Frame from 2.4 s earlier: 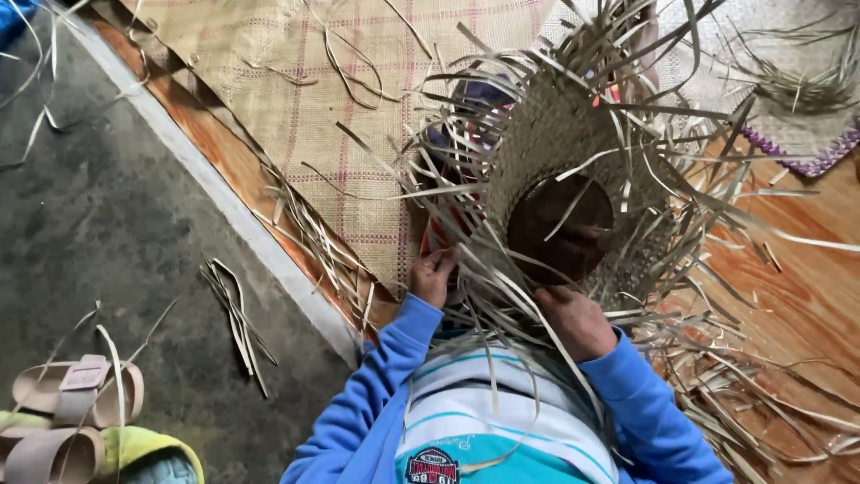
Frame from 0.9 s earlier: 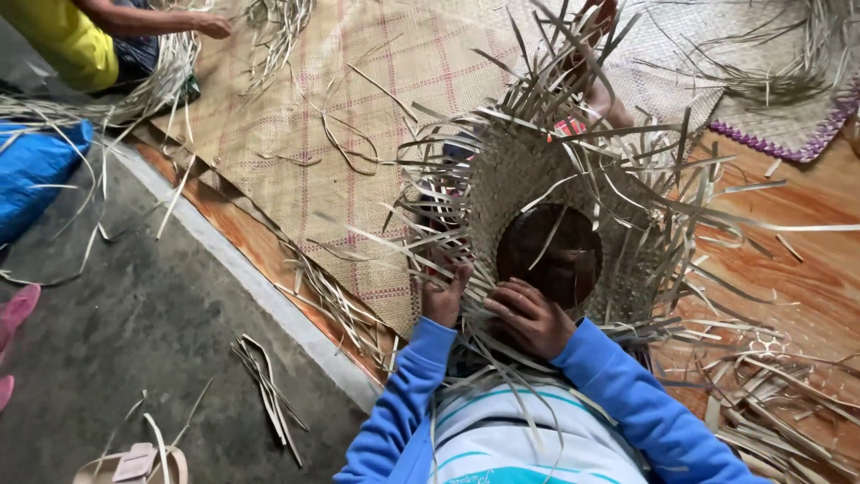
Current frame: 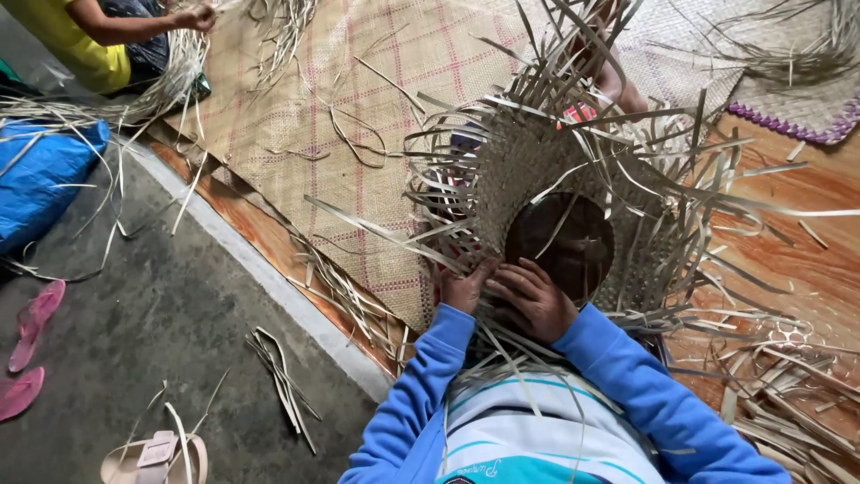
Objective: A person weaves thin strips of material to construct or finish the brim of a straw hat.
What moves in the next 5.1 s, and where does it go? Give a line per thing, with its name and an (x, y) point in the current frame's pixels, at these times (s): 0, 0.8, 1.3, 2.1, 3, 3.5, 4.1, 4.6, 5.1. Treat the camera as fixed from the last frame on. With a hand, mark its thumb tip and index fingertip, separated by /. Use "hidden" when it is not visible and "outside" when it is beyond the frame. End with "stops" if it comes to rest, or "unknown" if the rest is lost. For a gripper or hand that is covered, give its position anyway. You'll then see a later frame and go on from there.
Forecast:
woven straw hat on wooden form: (567, 215) (567, 211) (560, 219) (556, 217) (548, 212) (539, 207) (550, 196) (544, 201) (546, 202)
left hand: (498, 258)/(487, 261) (488, 263)/(482, 256) (494, 262)/(494, 263) (498, 260)/(493, 262) (483, 303)/(482, 295) (473, 292)/(473, 282) (486, 287)/(489, 286) stops
right hand: (492, 308)/(487, 281) (505, 267)/(484, 248) (445, 340)/(453, 340) (440, 337)/(456, 340) (470, 344)/(447, 333) (466, 281)/(464, 278) (507, 267)/(485, 247) (482, 251)/(473, 234) (459, 290)/(467, 288)

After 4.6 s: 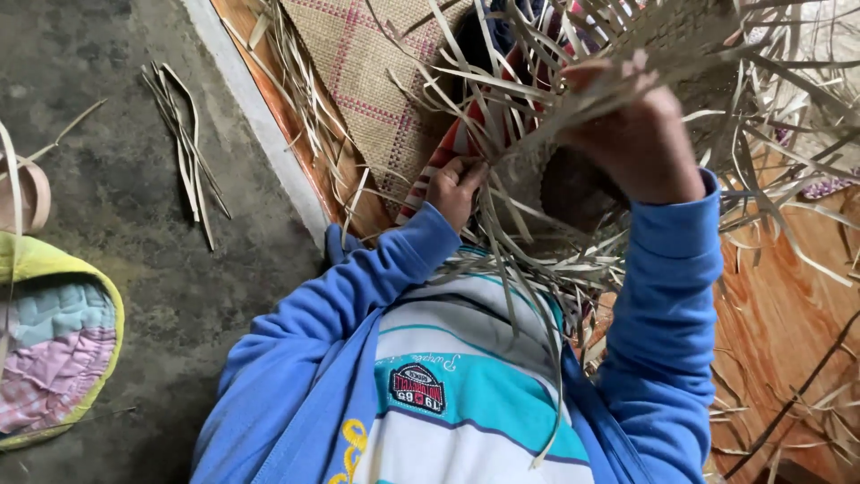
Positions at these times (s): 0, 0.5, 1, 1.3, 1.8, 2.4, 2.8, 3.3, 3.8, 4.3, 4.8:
woven straw hat on wooden form: (645, 114) (638, 116) (638, 118) (640, 118) (643, 117) (644, 123) (646, 125) (647, 129) (648, 129) stops
left hand: (482, 170)/(485, 168) (483, 167)/(487, 167) (488, 167)/(490, 160) (490, 161)/(491, 153) (496, 160)/(496, 152) (508, 155)/(508, 159) (502, 159)/(507, 160) (507, 164)/(508, 156) (520, 145)/(516, 140) (520, 151)/(511, 154) (517, 155)/(515, 149)
right hand: (556, 133)/(570, 106) (485, 161)/(492, 163) (498, 173)/(502, 176) (488, 134)/(499, 149) (507, 167)/(511, 171) (514, 144)/(516, 133) (530, 181)/(533, 174) (514, 135)/(520, 132) (532, 173)/(528, 169) (541, 150)/(537, 149) (562, 168)/(579, 66)

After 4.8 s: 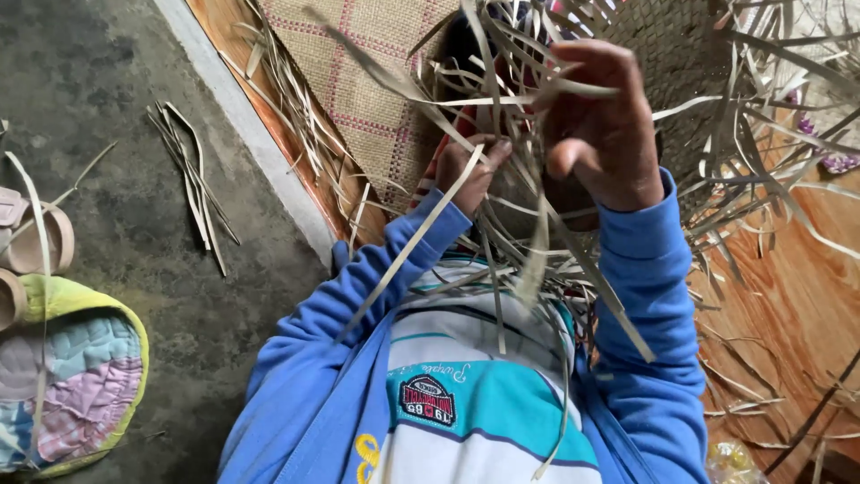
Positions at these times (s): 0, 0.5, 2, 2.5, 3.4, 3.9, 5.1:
woven straw hat on wooden form: (642, 118) (633, 117) (637, 116) (631, 124) (632, 147) (635, 140) (623, 140)
left hand: (507, 150)/(505, 145) (504, 154)/(511, 152) (515, 152)/(517, 146) (518, 145)/(513, 152) (521, 133)/(505, 144) (495, 90)/(487, 130) (458, 212)/(458, 193)
right hand: (545, 163)/(553, 60) (527, 157)/(517, 150) (522, 142)/(533, 144) (537, 167)/(528, 162) (515, 261)/(523, 275) (584, 239)/(571, 242) (470, 182)/(471, 178)

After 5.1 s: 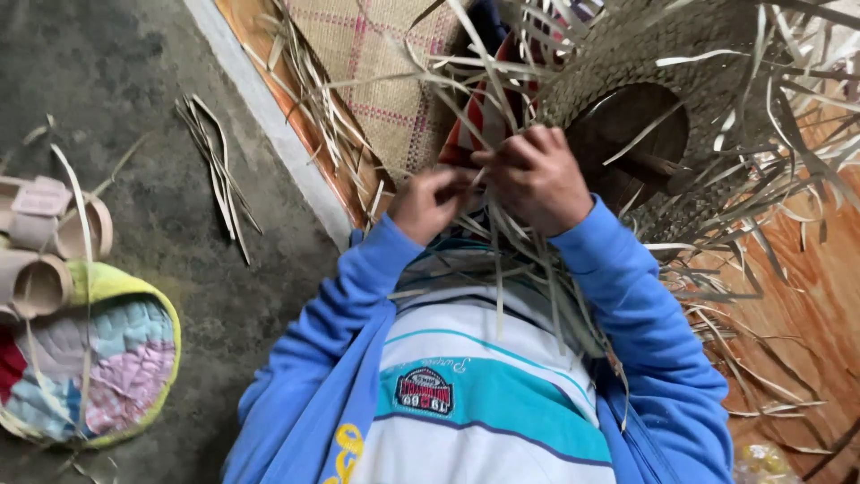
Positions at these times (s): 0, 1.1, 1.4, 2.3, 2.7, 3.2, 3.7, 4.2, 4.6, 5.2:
left hand: (474, 197)/(474, 178) (522, 139)/(512, 133) (528, 137)/(519, 132) (544, 125)/(529, 130) (546, 119)/(520, 131) (552, 119)/(532, 114) (509, 148)/(500, 140) (517, 137)/(507, 132) (498, 161)/(490, 161) (506, 147)/(499, 150)
right hand: (482, 165)/(483, 161) (457, 198)/(470, 198) (457, 195)/(468, 198) (466, 186)/(461, 185) (464, 189)/(460, 184) (462, 189)/(467, 191) (457, 198)/(459, 192) (461, 201)/(465, 200) (460, 206)/(469, 207) (455, 205)/(466, 207)

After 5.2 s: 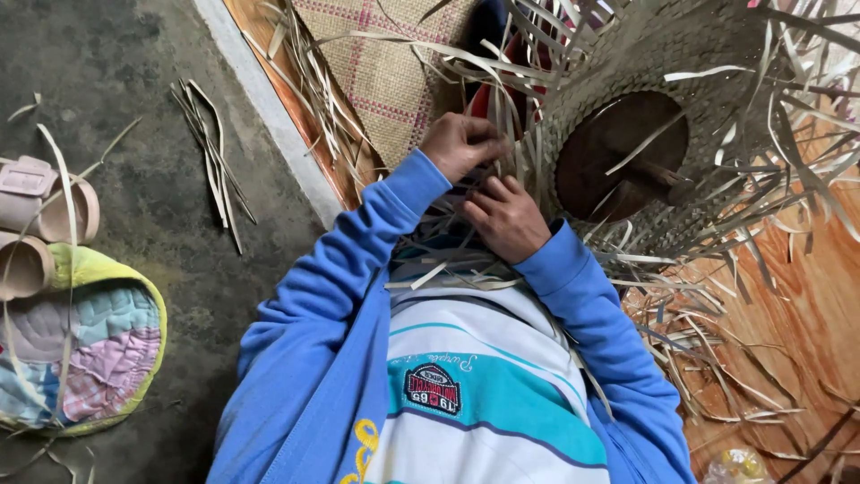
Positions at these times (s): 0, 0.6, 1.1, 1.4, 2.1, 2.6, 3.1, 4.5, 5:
woven straw hat on wooden form: (645, 124) (642, 122) (639, 117) (650, 116) (668, 124) (670, 124) (662, 122) (655, 126) (668, 128)
left hand: (510, 148)/(503, 150) (493, 166)/(497, 158) (491, 156)/(496, 157) (499, 156)/(507, 155) (546, 133)/(536, 144) (568, 127)/(526, 146) (534, 127)/(529, 117) (546, 125)/(535, 130) (501, 162)/(520, 133)
right hand: (457, 204)/(468, 205) (461, 208)/(467, 207) (550, 161)/(555, 143) (566, 156)/(566, 127) (571, 186)/(591, 135) (544, 169)/(532, 162) (544, 98)/(549, 84) (523, 196)/(522, 192) (552, 174)/(547, 169)

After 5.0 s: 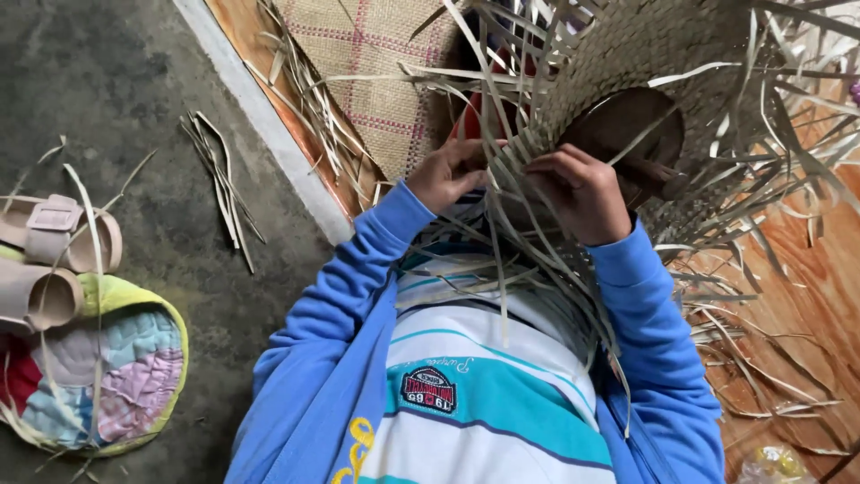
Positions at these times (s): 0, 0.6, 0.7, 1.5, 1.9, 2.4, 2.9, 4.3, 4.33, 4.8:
woven straw hat on wooden form: (638, 121) (637, 130) (637, 134) (638, 140) (644, 139) (640, 142) (640, 141) (647, 119) (646, 118) (633, 116)
left hand: (484, 171)/(498, 142) (451, 202)/(470, 174) (445, 205)/(461, 172) (524, 150)/(506, 157) (527, 145)/(515, 150) (542, 141)/(517, 149) (541, 138)/(522, 143) (502, 153)/(497, 152) (502, 158)/(498, 153) (506, 151)/(507, 146)
right hand: (531, 178)/(525, 174) (468, 194)/(467, 182) (470, 187)/(467, 177) (451, 213)/(460, 205) (460, 199)/(475, 200) (449, 211)/(458, 208) (449, 209)/(457, 208) (458, 211)/(465, 212) stops

